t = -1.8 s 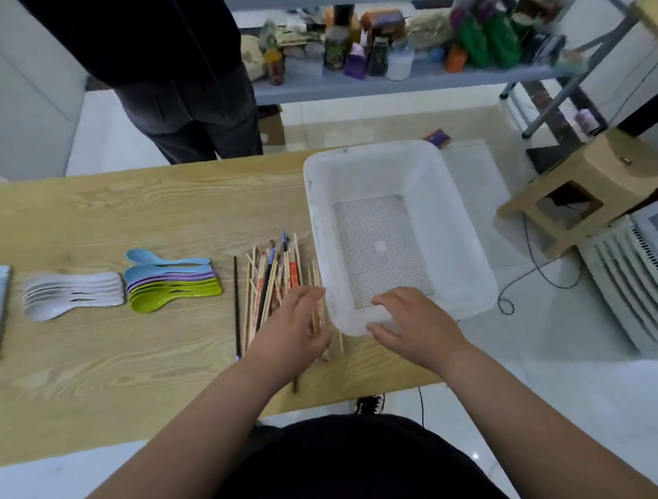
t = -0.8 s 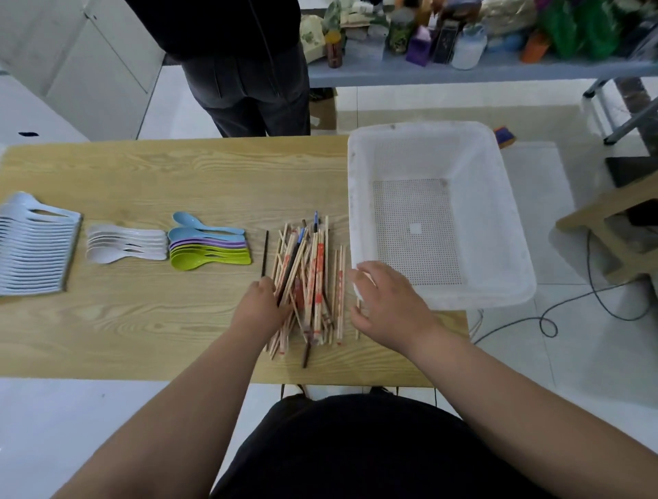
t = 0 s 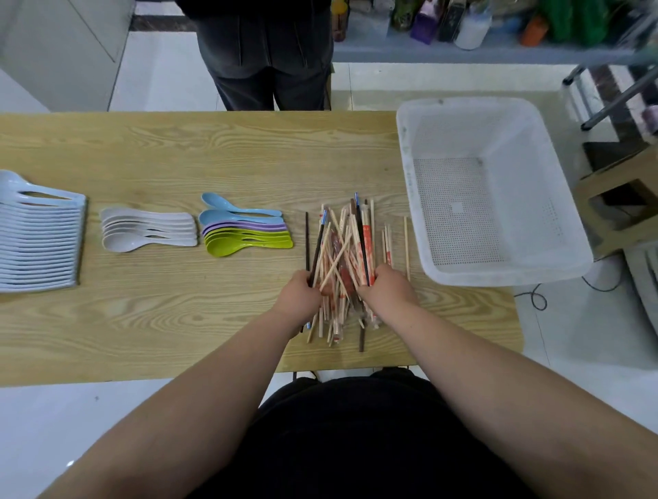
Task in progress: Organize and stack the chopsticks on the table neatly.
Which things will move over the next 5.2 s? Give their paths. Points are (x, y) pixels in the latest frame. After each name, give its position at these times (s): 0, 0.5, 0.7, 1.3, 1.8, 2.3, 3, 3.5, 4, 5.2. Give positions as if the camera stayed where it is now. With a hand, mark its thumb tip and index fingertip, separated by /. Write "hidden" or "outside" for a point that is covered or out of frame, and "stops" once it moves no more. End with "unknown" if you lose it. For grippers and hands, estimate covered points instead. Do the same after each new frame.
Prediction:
bundle of wrapped wooden chopsticks: (341, 271) (339, 273) (336, 275) (344, 275) (350, 272) (350, 271) (352, 268) (349, 271) (314, 274) (322, 268)
black chopstick with blue tip: (316, 262) (301, 274) (306, 270) (322, 265) (338, 259) (359, 256) (337, 262) stops
black chopstick with blue tip: (363, 250) (374, 259) (361, 254) (373, 266) (367, 243) (373, 243) stops
left hand: (312, 293)/(315, 282) (297, 304)/(311, 287) (306, 300)/(316, 285) (316, 299)/(325, 287) (332, 286)/(341, 276) (356, 275)/(355, 273) (327, 267)/(316, 266) (320, 262)/(316, 267) (318, 265)/(319, 270) (323, 279)/(311, 278)
right hand: (361, 287)/(369, 283) (369, 289)/(382, 277) (356, 288)/(368, 277) (379, 297)/(393, 269) (388, 279)/(387, 254) (388, 282)/(389, 258) (387, 280)/(386, 255) (381, 281)/(382, 257) (318, 290)/(316, 285) (366, 266)/(366, 274)

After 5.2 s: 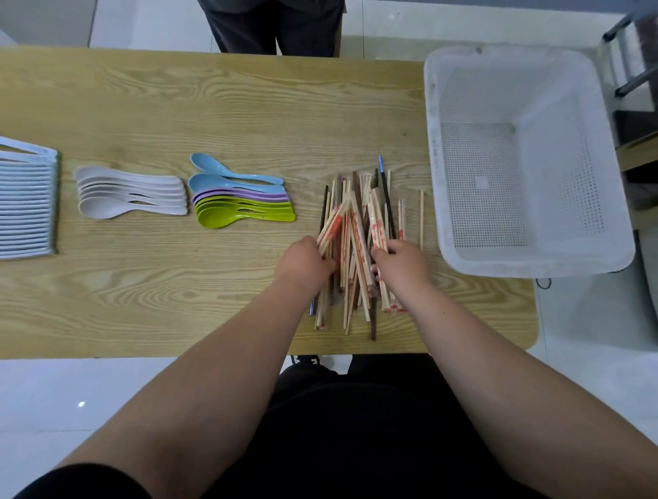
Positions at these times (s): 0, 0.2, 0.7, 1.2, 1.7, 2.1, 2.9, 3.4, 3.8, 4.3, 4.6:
bundle of wrapped wooden chopsticks: (327, 247) (304, 249) (296, 259) (322, 248) (320, 246) (293, 258) (279, 281) (271, 280) (299, 267) (291, 266) (302, 264)
left hand: (327, 257)/(314, 256) (320, 238)/(316, 247) (309, 256)/(313, 259) (333, 268)/(315, 259) (320, 263)/(307, 258) (303, 253)/(305, 256) (292, 273)/(291, 272) (287, 267)/(283, 271) (317, 262)/(315, 260) (311, 261)/(306, 261) (320, 262)/(318, 262)
right hand: (376, 246)/(375, 254) (368, 241)/(361, 245) (325, 260)/(332, 255) (356, 267)/(368, 242) (360, 265)/(370, 252) (353, 265)/(360, 250) (349, 285)/(360, 270) (401, 282)/(407, 269) (324, 287)/(327, 287) (416, 276)/(415, 270) (386, 271)/(391, 269)

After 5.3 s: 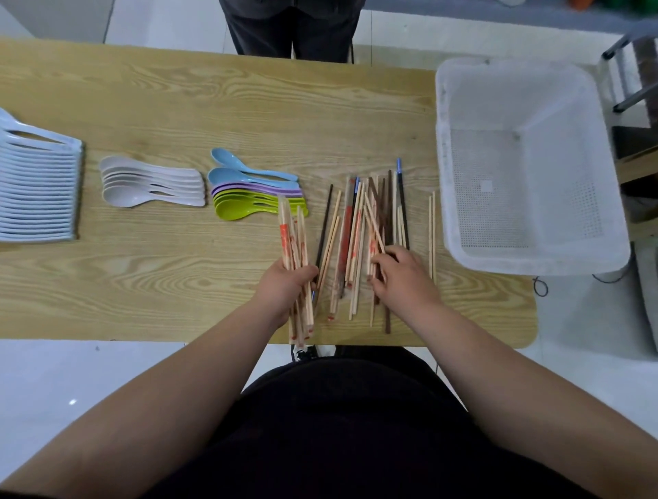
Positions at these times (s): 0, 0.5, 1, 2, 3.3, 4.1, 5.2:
bundle of wrapped wooden chopsticks: (295, 268) (302, 264) (316, 256) (322, 253) (327, 266) (330, 270) (310, 272)
left hand: (314, 269)/(308, 268) (319, 262)/(315, 258) (335, 255)/(333, 251) (342, 254)/(335, 249) (344, 267)/(342, 257) (346, 272)/(344, 260) (334, 279)/(325, 267)
right hand: (373, 277)/(374, 260) (390, 253)/(394, 245) (347, 263)/(354, 255) (360, 260)/(359, 259) (364, 277)/(363, 273) (371, 285)/(377, 278) (382, 271)/(392, 263)

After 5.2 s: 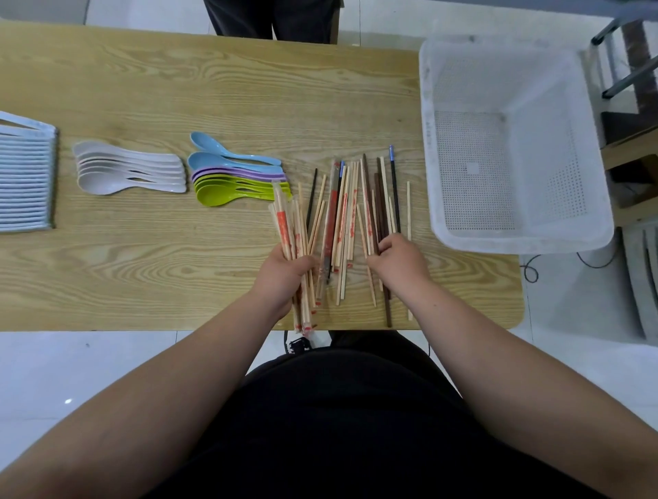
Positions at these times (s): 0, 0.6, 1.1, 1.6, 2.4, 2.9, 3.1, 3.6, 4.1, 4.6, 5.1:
bundle of wrapped wooden chopsticks: (294, 257) (290, 252) (280, 254) (267, 254) (268, 255) (269, 255) (269, 255) (288, 248) (311, 242) (296, 240) (245, 227)
dark brown wooden chopstick: (372, 214) (381, 192) (379, 189) (383, 195) stops
left hand: (319, 262)/(310, 252) (309, 257)/(303, 249) (295, 259)/(292, 254) (284, 259)/(281, 251) (285, 262)/(284, 254) (287, 262)/(283, 252) (286, 263)/(282, 253) (307, 254)/(312, 241) (339, 258)/(320, 230) (303, 266)/(297, 264) (268, 230)/(263, 225)
right hand: (368, 255)/(378, 247) (362, 237)/(374, 230) (350, 225)/(370, 216) (352, 233)/(377, 221) (343, 236)/(357, 236) (347, 244)/(351, 238) (355, 243)/(357, 241) (333, 233)/(335, 230) (338, 217)/(335, 211) (339, 193)/(336, 188) (287, 235)/(282, 230)

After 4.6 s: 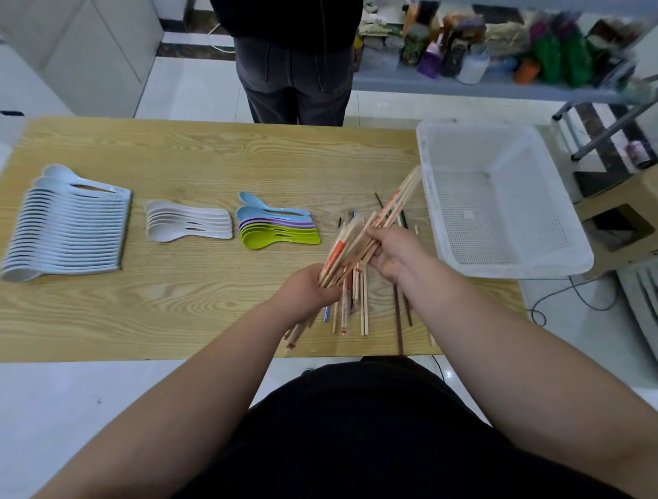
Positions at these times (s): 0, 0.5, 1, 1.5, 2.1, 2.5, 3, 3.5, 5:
bundle of wrapped wooden chopsticks: (331, 270) (289, 260) (297, 260) (305, 280) (331, 274) (334, 275) (337, 277) (306, 270) (315, 274)
left hand: (337, 291)/(333, 289) (308, 262)/(303, 258) (317, 253)/(314, 253) (320, 289)/(312, 278) (339, 284)/(325, 277) (337, 283)/(327, 280) (336, 286)/(330, 281) (322, 277)/(315, 274) (333, 276)/(323, 273)
right hand: (364, 232)/(362, 228) (324, 266)/(320, 262) (313, 272)/(309, 272) (360, 298)/(358, 282) (375, 291)/(379, 276) (375, 290)/(380, 277) (376, 292)/(382, 280) (349, 283)/(357, 275) (386, 297)/(390, 283)

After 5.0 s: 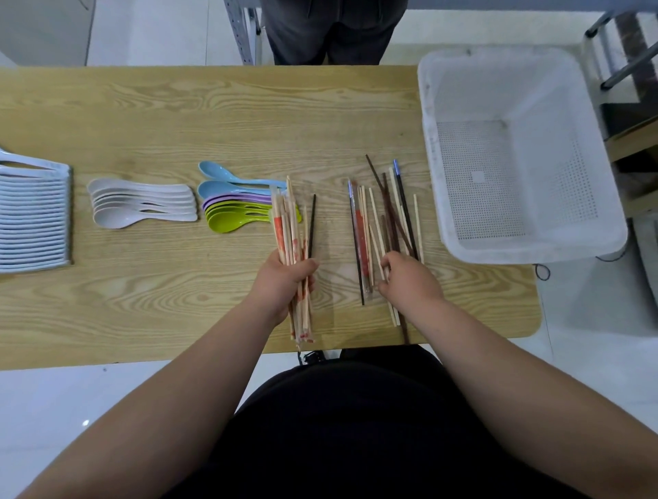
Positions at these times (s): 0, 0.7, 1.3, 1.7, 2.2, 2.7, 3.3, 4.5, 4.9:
bundle of wrapped wooden chopsticks: (294, 262) (287, 268) (286, 270) (286, 272) (290, 268) (307, 257) (316, 255) (288, 260) (291, 266)
left hand: (315, 265)/(304, 261) (309, 271)/(299, 267) (306, 271)/(297, 267) (307, 273)/(294, 270) (310, 268)/(302, 262) (328, 257)/(319, 244) (337, 258)/(330, 245) (313, 257)/(300, 248) (313, 263)/(302, 255)
right hand: (378, 281)/(383, 264) (359, 248)/(371, 245) (357, 265)/(365, 253) (364, 260)/(367, 253) (373, 254)/(369, 257) (330, 269)/(325, 267) (344, 248)/(326, 246) (353, 274)/(361, 260) (338, 278)/(342, 269)

